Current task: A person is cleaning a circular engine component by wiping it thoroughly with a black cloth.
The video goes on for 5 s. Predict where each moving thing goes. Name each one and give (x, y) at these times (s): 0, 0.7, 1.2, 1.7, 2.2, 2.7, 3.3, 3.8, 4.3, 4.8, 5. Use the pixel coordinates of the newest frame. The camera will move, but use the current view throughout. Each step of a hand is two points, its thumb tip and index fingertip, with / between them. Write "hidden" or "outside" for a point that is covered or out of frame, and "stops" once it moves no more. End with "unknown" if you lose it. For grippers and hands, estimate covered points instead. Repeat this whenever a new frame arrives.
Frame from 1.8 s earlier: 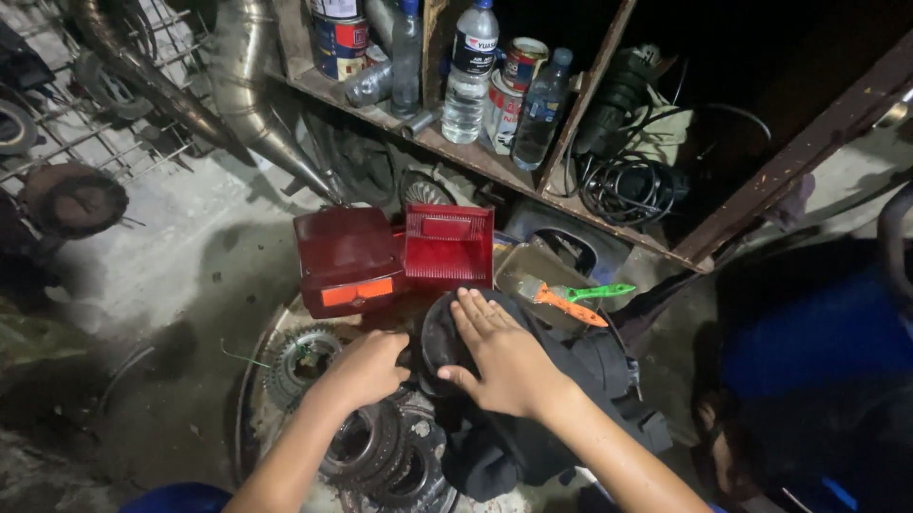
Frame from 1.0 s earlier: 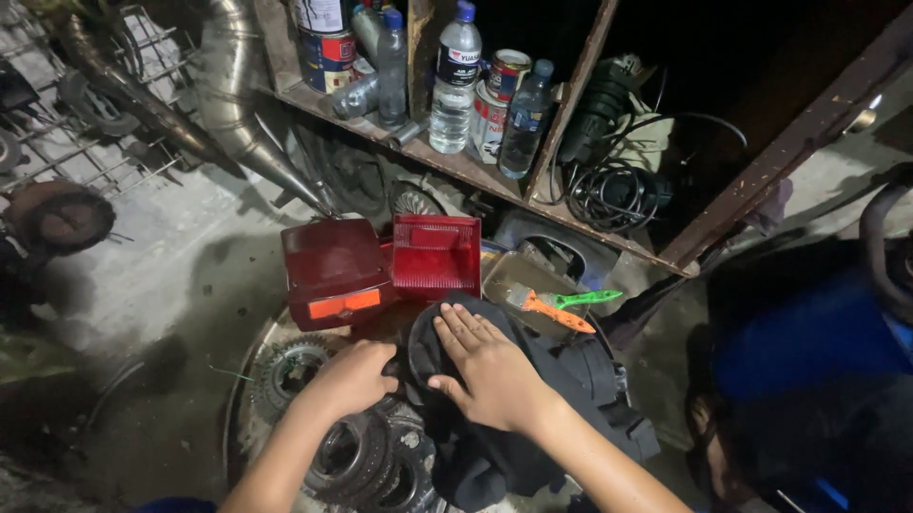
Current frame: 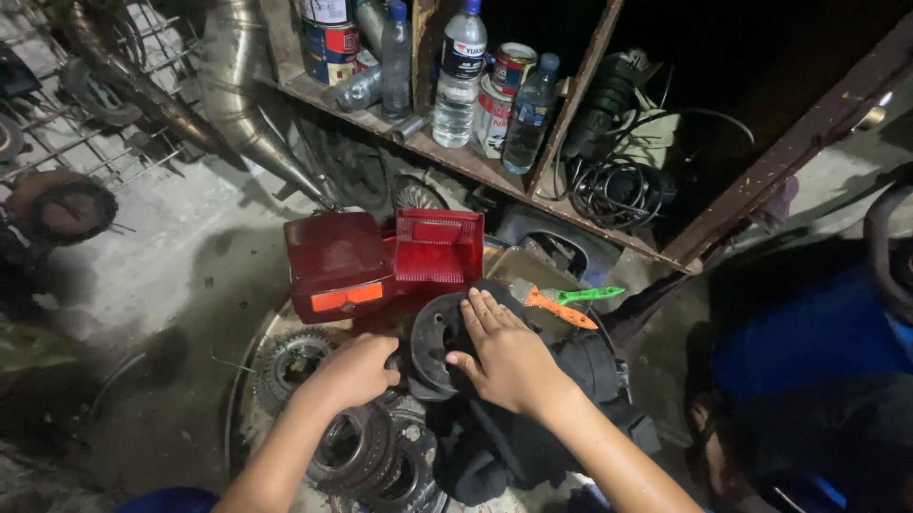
right hand: (447, 355)/(467, 304) (441, 377)/(449, 314) (433, 362)/(446, 306) (447, 363)/(466, 307) (441, 361)/(462, 301) (430, 375)/(443, 310) (428, 374)/(440, 310) (446, 360)/(466, 305) (448, 366)/(470, 310) (428, 369)/(447, 304) (429, 379)/(445, 311)

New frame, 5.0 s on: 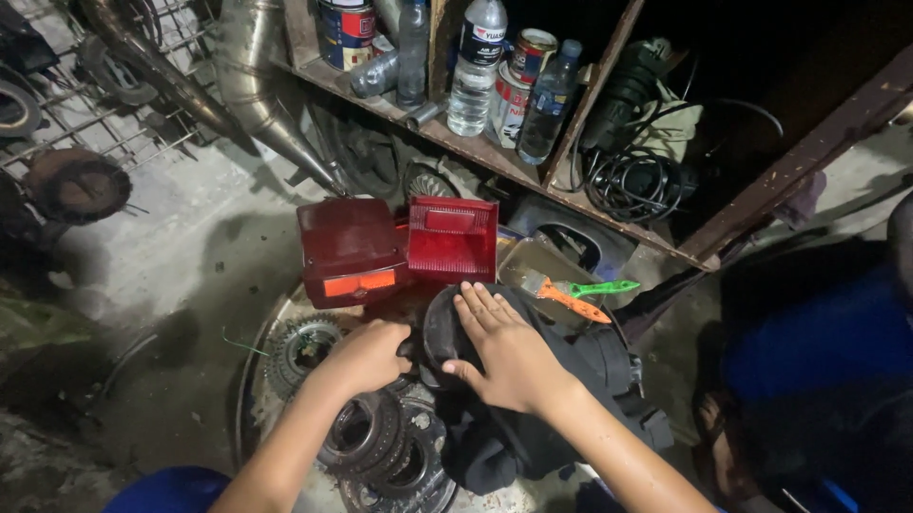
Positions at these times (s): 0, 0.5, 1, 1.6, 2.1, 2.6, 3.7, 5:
right hand: (442, 367)/(459, 300) (444, 372)/(460, 304) (452, 347)/(465, 294) (460, 351)/(473, 295) (439, 364)/(456, 300) (443, 366)/(457, 303) (454, 347)/(475, 292) (438, 353)/(457, 295)

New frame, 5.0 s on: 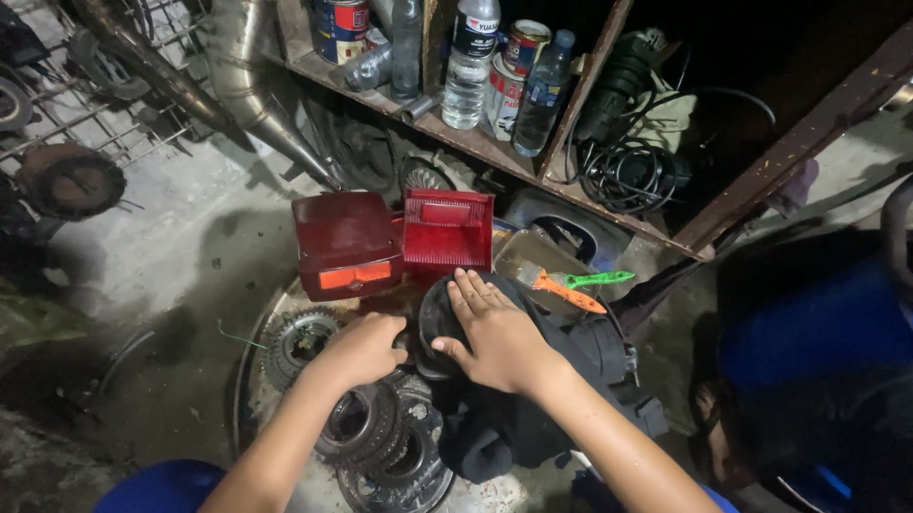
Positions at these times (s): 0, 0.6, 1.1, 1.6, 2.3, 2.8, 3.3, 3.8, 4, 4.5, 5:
right hand: (434, 343)/(454, 286) (454, 356)/(475, 296) (449, 342)/(467, 284) (444, 366)/(459, 298) (444, 346)/(458, 286) (461, 349)/(473, 292) (451, 336)/(464, 282) (448, 356)/(460, 295) (448, 358)/(460, 295) (448, 335)/(460, 283) (462, 346)/(474, 291)

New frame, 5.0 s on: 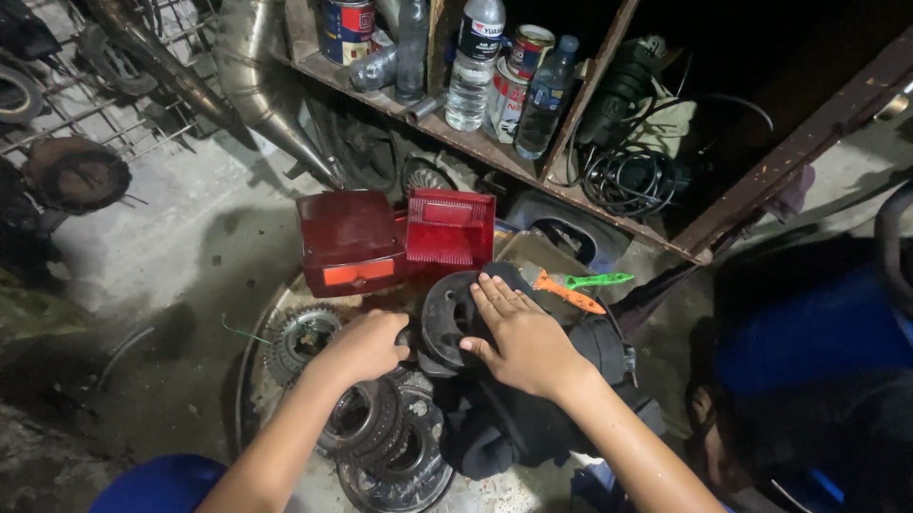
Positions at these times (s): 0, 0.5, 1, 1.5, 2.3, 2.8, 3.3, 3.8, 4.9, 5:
right hand: (463, 342)/(475, 289) (457, 336)/(471, 282) (446, 340)/(464, 282) (448, 351)/(463, 289) (450, 353)/(463, 290) (439, 342)/(457, 282) (448, 352)/(462, 290) stops

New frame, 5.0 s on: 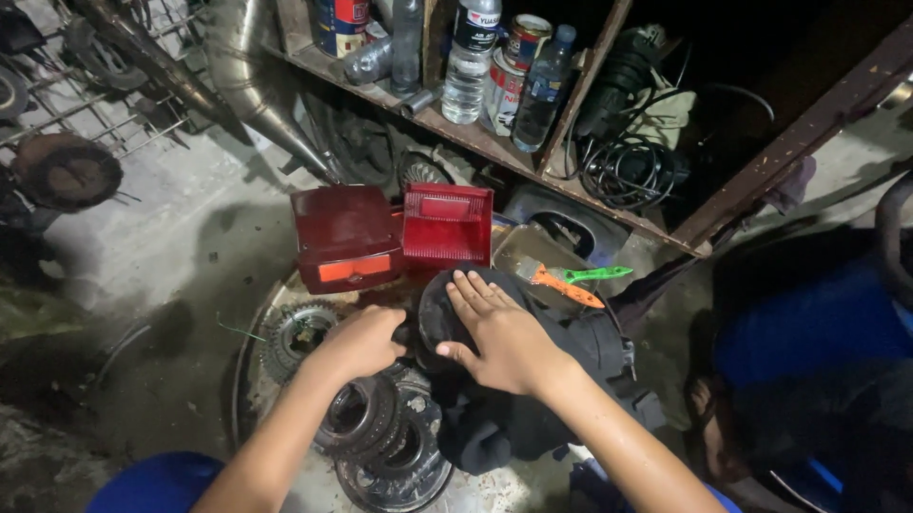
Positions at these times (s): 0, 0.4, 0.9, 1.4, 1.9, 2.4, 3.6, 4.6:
right hand: (437, 348)/(452, 286) (462, 350)/(472, 292) (439, 338)/(454, 283) (455, 345)/(463, 292) (444, 335)/(456, 278) (451, 352)/(460, 294) stops

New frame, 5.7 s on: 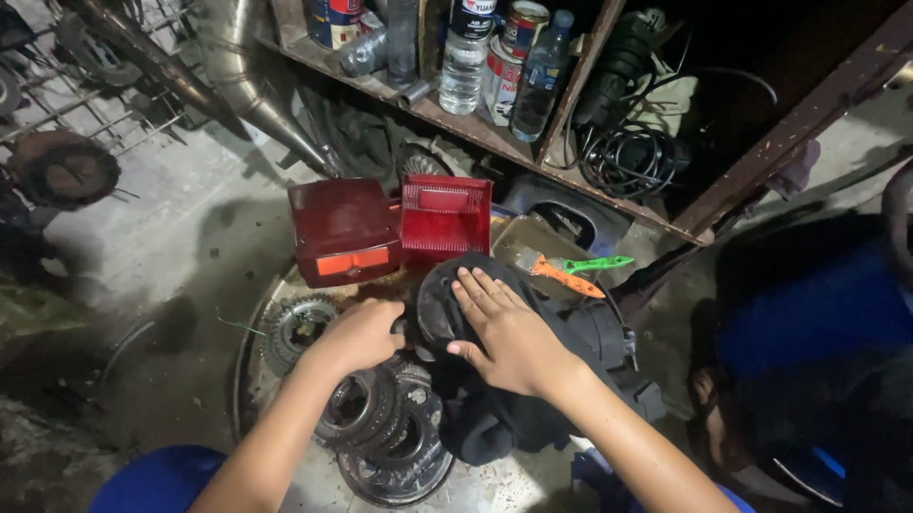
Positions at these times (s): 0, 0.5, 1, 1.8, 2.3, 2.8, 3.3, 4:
right hand: (449, 346)/(458, 285) (447, 333)/(459, 274) (443, 357)/(450, 288) (434, 347)/(447, 278) (450, 354)/(458, 288) (441, 333)/(453, 272) (446, 350)/(452, 286) (441, 329)/(452, 273)

